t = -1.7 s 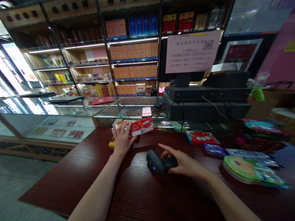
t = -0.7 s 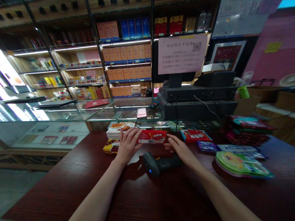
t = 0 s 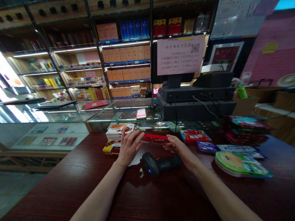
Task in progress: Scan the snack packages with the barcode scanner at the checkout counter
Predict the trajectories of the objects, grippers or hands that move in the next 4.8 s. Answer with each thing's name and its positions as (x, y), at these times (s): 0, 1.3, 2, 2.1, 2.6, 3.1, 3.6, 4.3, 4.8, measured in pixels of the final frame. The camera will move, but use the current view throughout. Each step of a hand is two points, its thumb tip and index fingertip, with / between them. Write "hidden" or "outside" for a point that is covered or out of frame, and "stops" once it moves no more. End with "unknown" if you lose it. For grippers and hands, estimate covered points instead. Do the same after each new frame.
red snack box with blue ends: (152, 138) (133, 128) (120, 130) stops
left hand: (140, 142)/(143, 134) (116, 133)/(118, 128) (104, 136)/(107, 132) (104, 136)/(107, 132) (104, 136)/(108, 131) stops
right hand: (169, 137)/(166, 136) (143, 135)/(147, 122) unknown

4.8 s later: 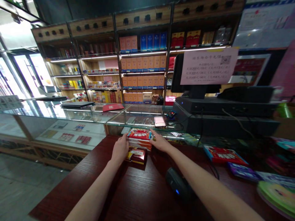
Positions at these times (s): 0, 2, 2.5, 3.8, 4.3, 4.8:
red snack box with blue ends: (224, 154) (229, 153) (226, 154) (214, 148) (186, 146) (176, 146)
left hand: (126, 141)/(128, 134) (214, 154)/(211, 145) (222, 161)/(215, 145) (208, 159)/(204, 139) (179, 155)/(175, 137) (170, 151)/(163, 139)

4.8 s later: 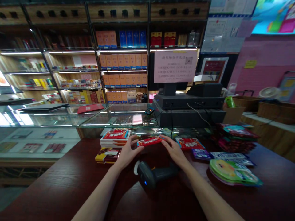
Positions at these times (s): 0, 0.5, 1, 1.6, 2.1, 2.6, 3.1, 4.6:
black handheld barcode scanner: (154, 175) (154, 175) (154, 175) (154, 175) (154, 175) (154, 175) (152, 171) (151, 156)
red snack box with blue ends: (149, 141) (150, 140) (150, 140) (150, 143) (143, 140) (129, 135) stops
left hand: (142, 147)/(137, 137) (142, 150)/(137, 133) (139, 147)/(142, 135) (136, 148)/(140, 135) (135, 147)/(134, 133) (124, 144)/(121, 130) (123, 145)/(121, 131) (122, 144)/(120, 131)
right hand: (162, 141)/(159, 136) (164, 140)/(161, 141) (164, 140)/(162, 141) (164, 141)/(162, 143) (162, 147)/(159, 139) (167, 189)/(152, 159) (163, 181)/(150, 157) (158, 164)/(152, 143)

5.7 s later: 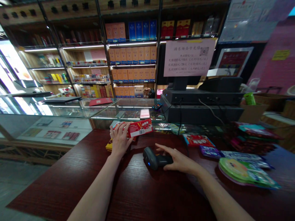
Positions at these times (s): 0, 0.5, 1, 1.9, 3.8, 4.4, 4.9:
red snack box with blue ends: (136, 128) (147, 132) (150, 134) (149, 129) (125, 126) stops
left hand: (131, 136)/(130, 123) (139, 138)/(140, 125) (140, 137)/(142, 127) (137, 130)/(134, 123) (111, 128)/(111, 124) (112, 129)/(111, 124) unknown
right hand: (164, 169)/(156, 144) (168, 138)/(166, 133) (172, 135)/(167, 132) (166, 132)/(162, 130) (132, 129)/(134, 118) stops

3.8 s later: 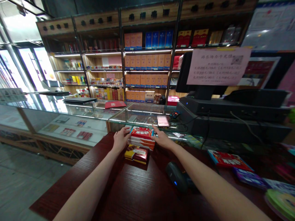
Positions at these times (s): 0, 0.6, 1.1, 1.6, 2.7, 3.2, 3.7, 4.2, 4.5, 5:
red snack box with blue ends: (230, 160) (230, 160) (230, 160) (230, 160) (230, 160) (229, 159) (232, 160) (231, 160) (234, 159) (227, 154)
right hand: (151, 137)/(152, 125) (152, 137)/(153, 126) (153, 137)/(154, 125) (162, 140)/(161, 128) (228, 158)/(222, 145) (244, 163)/(237, 150) (252, 171)/(238, 152) (249, 171)/(235, 151) (254, 171)/(239, 150) (249, 168)/(234, 144)

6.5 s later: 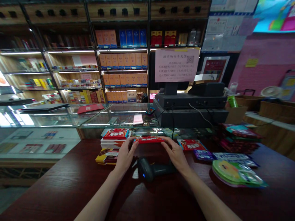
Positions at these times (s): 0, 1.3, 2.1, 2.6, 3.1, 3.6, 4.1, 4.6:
black handheld barcode scanner: (153, 169) (153, 169) (153, 169) (154, 165) (156, 162) (157, 162) (154, 171) (153, 171)
red snack box with blue ends: (148, 140) (150, 143) (132, 137) stops
left hand: (136, 142)/(136, 139) (138, 148)/(138, 134) (126, 146)/(123, 132) (126, 146)/(122, 133) stops
right hand: (163, 142)/(159, 138) (166, 141)/(163, 140) (163, 181)/(153, 164) (160, 175)/(153, 162) (162, 174)/(155, 161) (164, 175)/(155, 161) (162, 182)/(152, 167) (161, 184)/(152, 167)

